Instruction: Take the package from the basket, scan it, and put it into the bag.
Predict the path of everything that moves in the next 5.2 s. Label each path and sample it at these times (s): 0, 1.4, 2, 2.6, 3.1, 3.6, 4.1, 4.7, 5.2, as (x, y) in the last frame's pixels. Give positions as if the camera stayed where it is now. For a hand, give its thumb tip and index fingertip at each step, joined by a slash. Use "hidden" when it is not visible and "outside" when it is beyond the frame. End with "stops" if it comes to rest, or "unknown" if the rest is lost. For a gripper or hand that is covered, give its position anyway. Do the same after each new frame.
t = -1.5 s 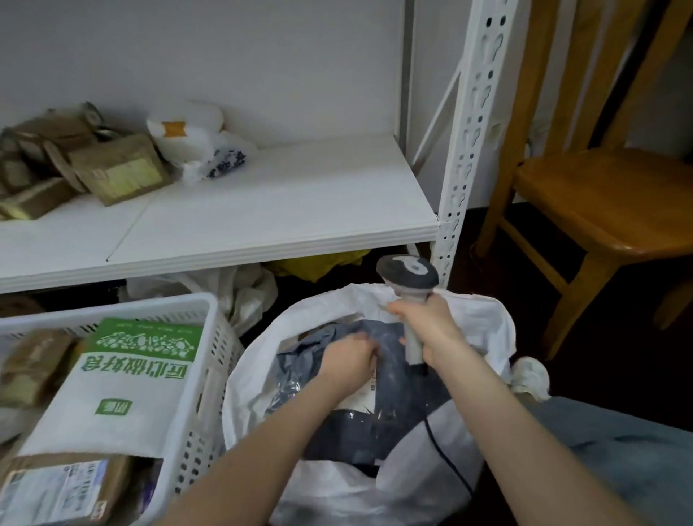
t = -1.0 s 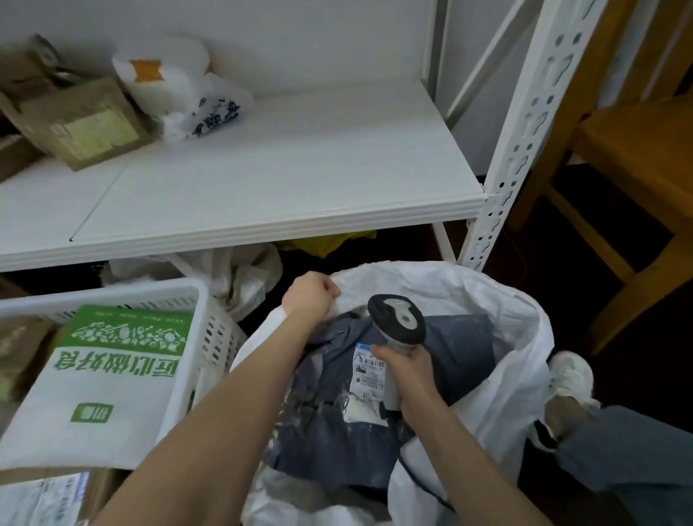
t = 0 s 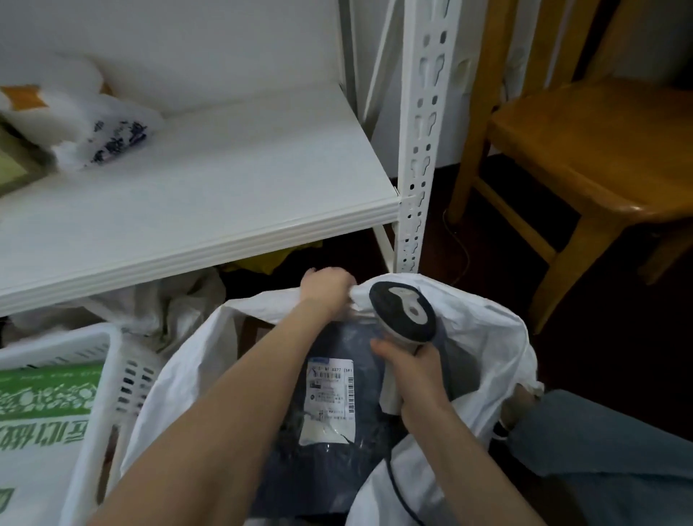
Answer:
gray handheld barcode scanner: (401, 329) (344, 304) (291, 410) (325, 458) (342, 508) (413, 494) (393, 460) (428, 417) (348, 419)
large white woven sack: (336, 407) (338, 444) (353, 447) (356, 462) (359, 503) (343, 524) (315, 491) outside (292, 523)
left hand: (353, 296)/(355, 282) (223, 367)/(223, 325) (188, 379)/(149, 353) (129, 440)/(128, 438) outside/(84, 501) outside/(220, 519) outside/(191, 473) (106, 493)/(129, 485) outside
right hand: (370, 343)/(379, 334) (313, 329)/(330, 315) (264, 442)/(278, 421) (283, 486)/(294, 469) outside/(304, 520) outside/(373, 497) (347, 497)/(364, 460) (359, 435)/(359, 390) (283, 451)/(320, 416)

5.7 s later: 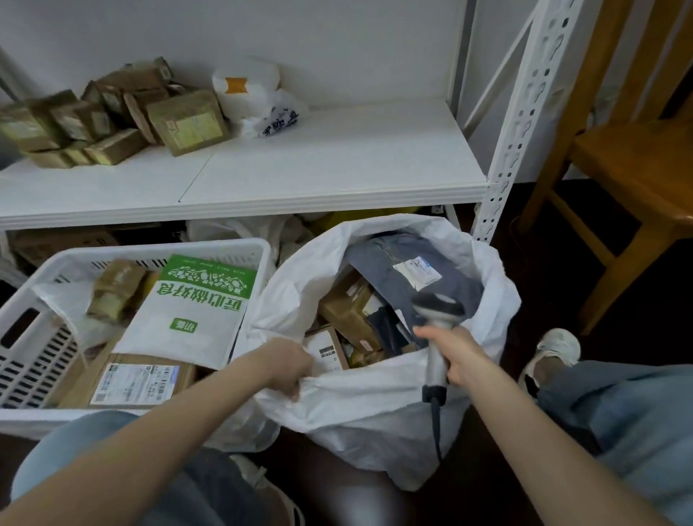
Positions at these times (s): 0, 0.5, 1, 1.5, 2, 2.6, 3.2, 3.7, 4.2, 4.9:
gray handheld barcode scanner: (437, 323) (435, 290) (545, 278) (553, 289) (468, 176) (514, 199) (448, 286) (413, 319) (433, 315) (435, 331)
large white woven sack: (379, 342) (401, 349) (400, 342) (392, 329) (392, 321) (406, 348) (421, 345) (405, 357) (414, 353) (417, 361)
blue-gray plastic mailer: (414, 278) (414, 278) (478, 263) (457, 271) (340, 242) (452, 315) stops
brown carton with shipping label: (351, 307) (351, 307) (351, 307) (351, 307) (351, 307) (351, 307) (388, 299) (352, 306) stops
left hand: (295, 392)/(294, 378) (395, 331)/(378, 317) (483, 303)/(469, 289) (494, 288)/(485, 280) (366, 241)/(361, 257) (391, 319)/(380, 305) (390, 335)/(394, 326) (316, 331)/(307, 303) (381, 381)/(381, 339) (338, 379)/(342, 342)
right hand: (412, 331)/(420, 332) (408, 298)/(420, 293) (513, 281)/(523, 284) (535, 301)/(548, 298) (442, 209)/(448, 189) (490, 229)/(499, 212) (430, 302)/(439, 299) (391, 335)/(405, 331) (411, 330)/(414, 323) (414, 351)/(419, 346)

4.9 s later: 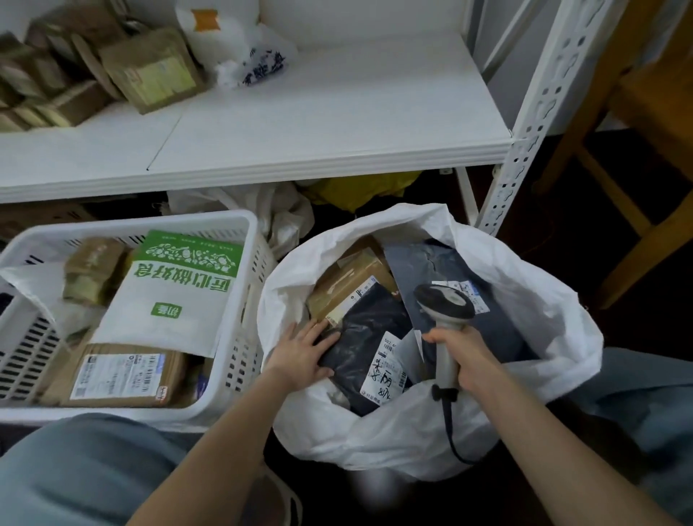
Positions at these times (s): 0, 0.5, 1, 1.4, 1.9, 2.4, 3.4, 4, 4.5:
gray handheld barcode scanner: (445, 318) (393, 292) (317, 261) (234, 263) (215, 266) (270, 235) (432, 299) (422, 343) (425, 320)
large white woven sack: (422, 342) (432, 340) (440, 332) (428, 333) stops
green and white pouch: (173, 293) (173, 293) (173, 293) (173, 293) (195, 297) (231, 225) (354, 276) (369, 284) (376, 271)
left hand: (336, 367)/(340, 326) (320, 311)/(315, 271) (281, 301)/(269, 262) (204, 299)/(186, 277) (150, 291)/(132, 290) (215, 274)/(225, 274) (309, 295)/(300, 289) (332, 315)/(325, 309) (324, 290)/(318, 291)
right hand: (421, 341)/(426, 333) (368, 307)/(367, 307) (286, 274)/(289, 275) (215, 281)/(218, 283) (196, 276)/(197, 279) (217, 236)/(244, 237) (393, 296)/(399, 321) (386, 343)/(394, 378) (391, 322)/(400, 345)

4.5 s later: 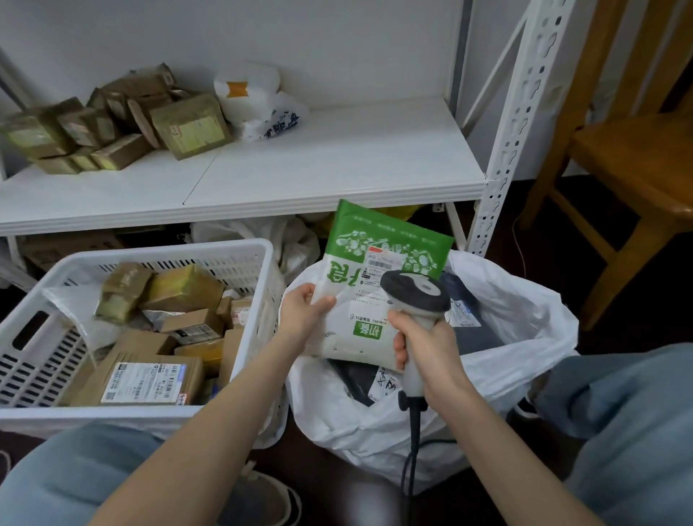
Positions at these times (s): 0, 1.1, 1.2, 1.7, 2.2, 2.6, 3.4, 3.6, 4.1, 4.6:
gray handheld barcode scanner: (415, 311) (396, 284) (401, 281) (410, 277) (407, 291) (404, 298) (212, 302) (199, 325) (215, 312) (227, 296)
green and white pouch: (376, 284) (364, 314) (371, 311) (363, 324) (353, 329) (381, 324) (368, 341) stops
flat cardboard box with white label: (149, 382) (149, 382) (149, 382) (149, 382) (149, 382) (149, 382) (149, 382) (149, 382) (171, 374) (163, 319)
left hand: (333, 298)/(328, 299) (370, 339)/(359, 299) (373, 318)/(355, 285) (364, 320)/(360, 279) (368, 353)/(363, 306) (373, 331)/(364, 297) (184, 336)/(164, 319) (149, 344)/(125, 333) (167, 354)/(147, 367) (147, 312)/(138, 315)
right hand: (388, 314)/(395, 332) (375, 288)/(379, 298) (381, 288)/(385, 295) (389, 285)/(393, 291) (386, 298)/(391, 306) (383, 304)/(386, 310) (191, 315)/(197, 319) (177, 336)/(183, 341) (194, 322)/(196, 328) (208, 303)/(207, 308)

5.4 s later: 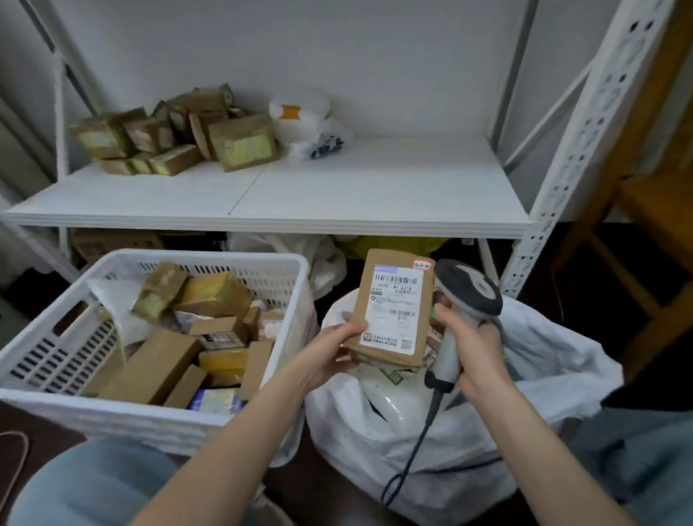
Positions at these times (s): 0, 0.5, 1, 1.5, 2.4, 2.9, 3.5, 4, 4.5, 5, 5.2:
gray handheld barcode scanner: (463, 308) (459, 371) (463, 358) (459, 318) (422, 307) (273, 286) (231, 288) (229, 280) (370, 272) (458, 312) (473, 318)
flat cardboard box with white label: (393, 307) (406, 330) (407, 320) (395, 340) (381, 325) (421, 299) stops
small taped brown box: (159, 291) (159, 291) (159, 291) (159, 291) (159, 291) (159, 291) (165, 280) (144, 267) (282, 268) (380, 309) (395, 310)
left hand: (370, 327)/(370, 333) (398, 362)/(367, 339) (393, 339)/(372, 324) (385, 351)/(377, 316) (381, 337)/(366, 302) (241, 320)/(228, 303) (184, 295)/(157, 276) (149, 268)/(112, 267) (272, 308)/(254, 251) (340, 326)/(353, 276) (372, 313)/(350, 274)
right hand: (433, 307)/(437, 303) (429, 371)/(430, 397) (435, 360)/(434, 375) (436, 320)/(433, 329) (400, 311)/(401, 320) (253, 293)/(253, 299) (212, 294)/(214, 299) (211, 289)/(211, 292) (343, 259)/(347, 269) (425, 284)/(427, 299) (427, 303)/(439, 312)

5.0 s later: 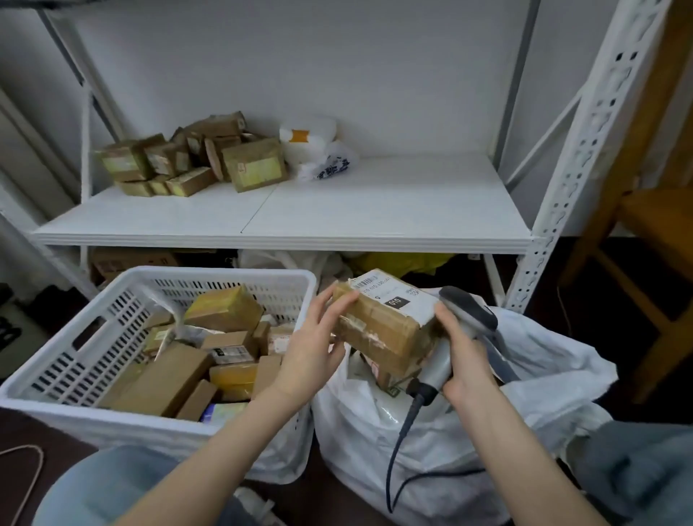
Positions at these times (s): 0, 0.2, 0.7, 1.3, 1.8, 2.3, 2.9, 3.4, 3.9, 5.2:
gray handheld barcode scanner: (460, 325) (475, 332) (483, 353) (458, 390) (464, 394) (464, 395) (523, 348) (518, 355) (405, 323) (267, 304)
small taped brown box: (384, 322) (399, 324) (411, 330) (412, 347) (416, 347) (415, 348) (491, 308) (455, 365) (466, 374) hidden
left hand: (346, 339)/(358, 291) (377, 327)/(355, 289) (384, 329)/(385, 323) (394, 368)/(384, 333) (389, 370)/(383, 339) (392, 371)/(384, 339) (469, 313)/(457, 286) (446, 385)/(450, 378) (334, 341)/(343, 328) (217, 319)/(233, 282)
right hand: (428, 298)/(430, 313) (430, 317)/(443, 326) (443, 349)/(455, 347) (427, 390)/(430, 418) (434, 396)/(440, 425) (434, 398)/(442, 428) (490, 346)/(490, 354) (490, 355)/(490, 360) (381, 327)/(384, 336) (251, 309)/(252, 313)

